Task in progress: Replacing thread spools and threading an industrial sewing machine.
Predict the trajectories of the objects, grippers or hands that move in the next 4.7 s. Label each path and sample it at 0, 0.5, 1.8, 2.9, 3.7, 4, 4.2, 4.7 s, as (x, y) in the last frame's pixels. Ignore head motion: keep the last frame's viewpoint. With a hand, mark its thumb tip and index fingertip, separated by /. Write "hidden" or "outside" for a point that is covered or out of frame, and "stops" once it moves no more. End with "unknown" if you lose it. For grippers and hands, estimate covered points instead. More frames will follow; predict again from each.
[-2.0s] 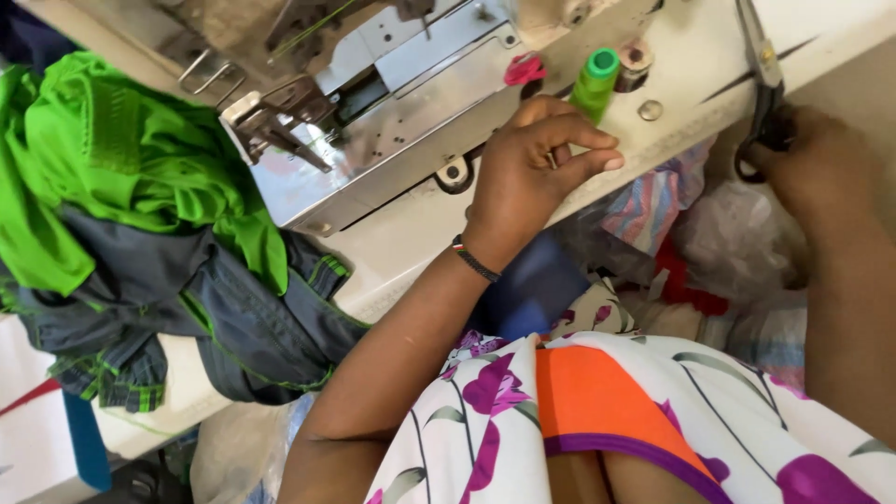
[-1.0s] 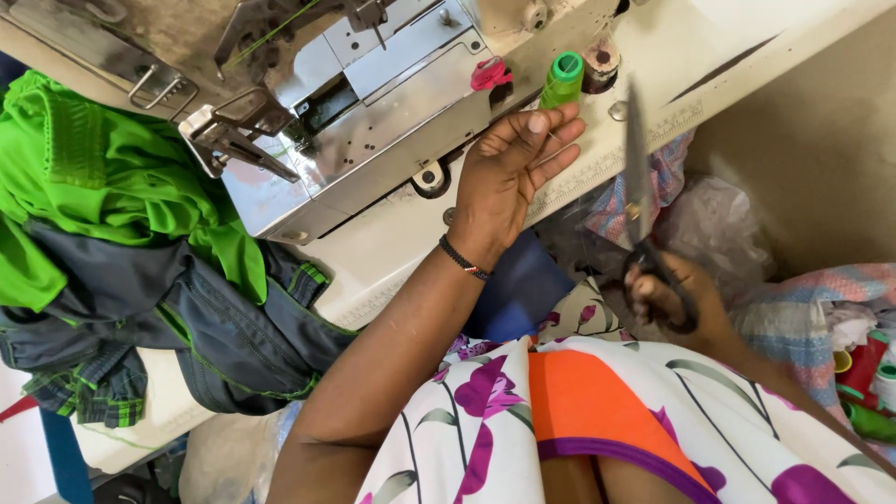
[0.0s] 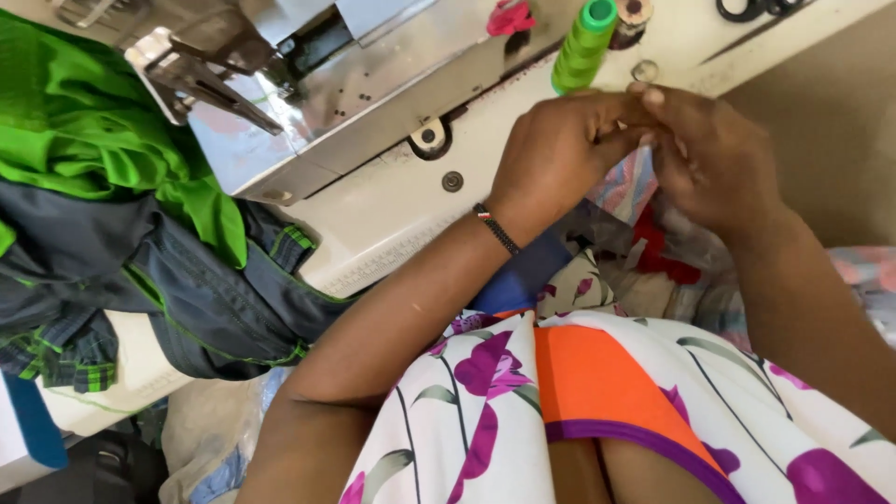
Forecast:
green thread cone: (584, 46) (584, 46) (584, 46) (619, 58) outside (867, 406) (869, 394) (873, 403)
left hand: (644, 131)/(633, 138) (651, 96)/(659, 84) (689, 65)/(668, 63) (524, 185)/(511, 187) (506, 200)/(500, 201) (502, 204)/(495, 205) stops
right hand: (657, 133)/(648, 101) (688, 53)/(694, 57) (727, 19)/(728, 17) (566, 86)/(594, 60) outside (882, 391)/(874, 390) (880, 384)/(874, 383) (799, 360)/(813, 353)

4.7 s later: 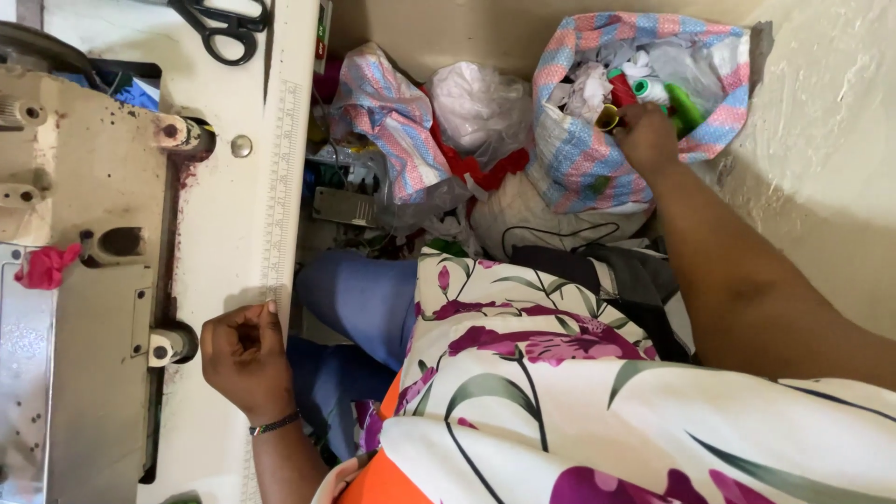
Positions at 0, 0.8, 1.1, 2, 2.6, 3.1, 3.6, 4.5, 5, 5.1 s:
black thread cone with yellow core: hidden hidden hidden (583, 96) (658, 48) (315, 202) (233, 435) (260, 465) (254, 482) (260, 470)
left hand: (267, 303)/(258, 313) (265, 301)/(258, 313) (274, 300)/(264, 309) (280, 301)/(271, 309) (284, 299)/(274, 310) (266, 318)/(306, 273) (207, 462)/(210, 409) (309, 480)/(232, 453) (305, 493)/(221, 476) (312, 482)/(216, 471)
right hand: (620, 128)/(622, 114) (646, 117)/(655, 112) (609, 100)/(585, 91) (582, 111)/(609, 96) (654, 40)/(680, 46) (365, 225)/(352, 179) (272, 376)/(241, 326) (261, 389)/(259, 392) (334, 200)/(294, 177) (304, 360)/(270, 344)

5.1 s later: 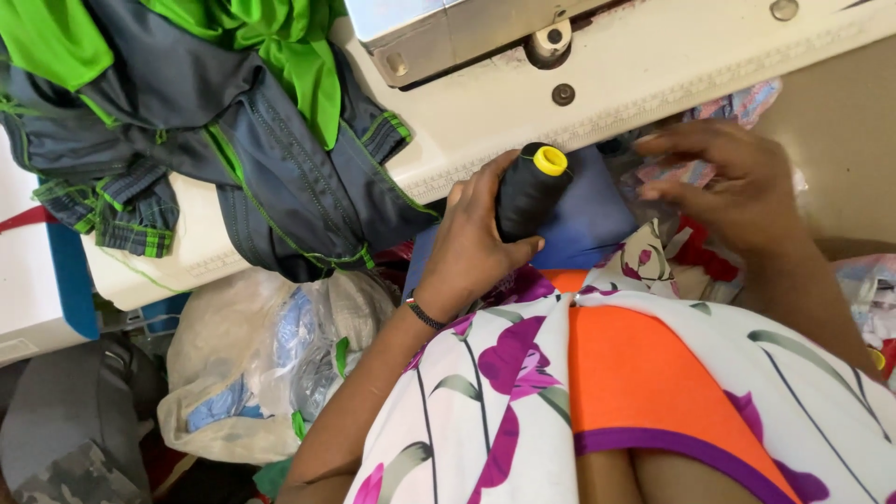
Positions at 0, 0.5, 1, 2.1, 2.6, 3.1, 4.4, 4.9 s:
black thread cone with yellow core: (531, 193) (527, 208) (521, 210) (536, 219) (545, 235) (555, 269) (528, 182) (515, 177)
left hand: (536, 245)/(515, 155) (534, 259)/(521, 171) (527, 265)/(541, 186) (522, 266)/(551, 180) (530, 277)/(560, 194) (537, 295)/(565, 242) (494, 217)/(525, 142) (479, 214)/(504, 140)
right hand: (648, 183)/(654, 145) (679, 132)/(675, 134) unknown

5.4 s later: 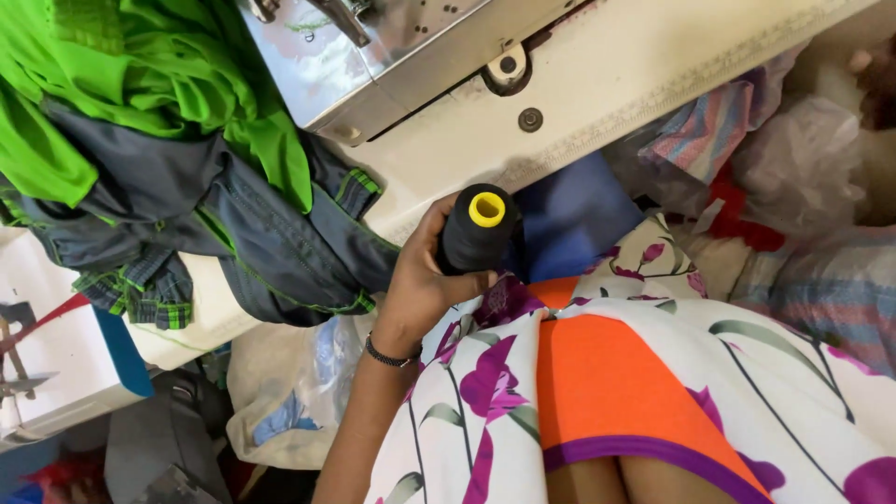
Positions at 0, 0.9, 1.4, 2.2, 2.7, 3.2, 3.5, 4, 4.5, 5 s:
black-handled scissors: hidden (652, 241) (652, 244) (884, 134) hidden hidden hidden hidden hidden hidden
black thread cone with yellow core: (477, 231) (471, 240) (480, 249) (500, 288) (498, 254) (501, 217) (532, 212) (460, 241) (449, 262) (474, 271)
left hand: (496, 279)/(474, 198) (483, 274)/(473, 202) (486, 281)/(488, 212) (484, 308)/(481, 271) (506, 296)/(493, 213) (489, 251)/(502, 187) (498, 248)/(546, 169) (440, 259)/(473, 201) (436, 289)/(468, 218) (485, 307)/(466, 231)
right hand: (784, 62)/outside (684, 315)/(699, 274) (684, 316)/(696, 269) (835, 184)/(832, 201) unknown

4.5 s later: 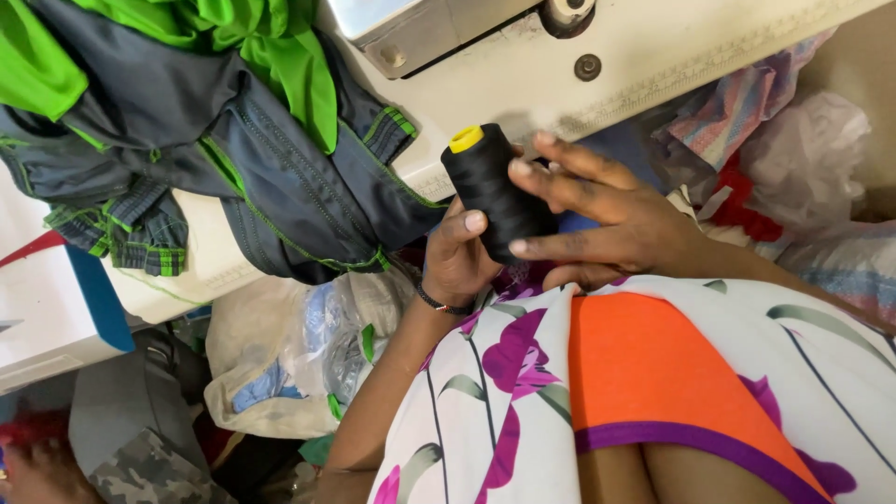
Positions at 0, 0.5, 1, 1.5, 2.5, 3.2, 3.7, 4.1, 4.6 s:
black thread cone with yellow core: (497, 193) (526, 203) (524, 217) (486, 190) (567, 176) (509, 168) (512, 171) (526, 171) (510, 156)
left hand: (484, 220)/(519, 147) (539, 241)/(517, 160) (495, 226)/(551, 168) (430, 182)/(517, 141) (552, 225)/(541, 159) (524, 204)/(511, 164) (528, 205)/(505, 168) (535, 197)/(526, 163) (518, 176)/(500, 151)
right hand: (542, 285)/(513, 241) (564, 178)/(563, 161) (674, 100)/(672, 101) (616, 179)/(594, 134) (653, 172)/(572, 188) (614, 193)/(623, 187) (587, 212)/(605, 165) (617, 211)/(608, 211) (691, 219)/(685, 215)

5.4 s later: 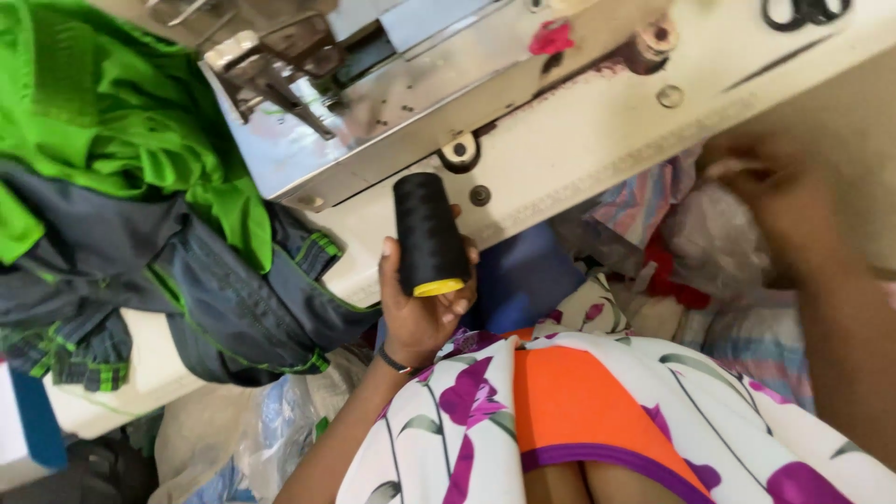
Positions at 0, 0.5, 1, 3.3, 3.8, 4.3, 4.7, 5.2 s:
black thread cone with yellow core: (430, 234) (448, 257) (465, 239) hidden hidden hidden hidden hidden
left hand: (389, 241)/(458, 213) (417, 260)/(469, 223) (433, 245)/(487, 228) (492, 287)/(489, 199) (495, 290)/(490, 203) (497, 254)/(490, 197) (668, 71)/(684, 19) outside

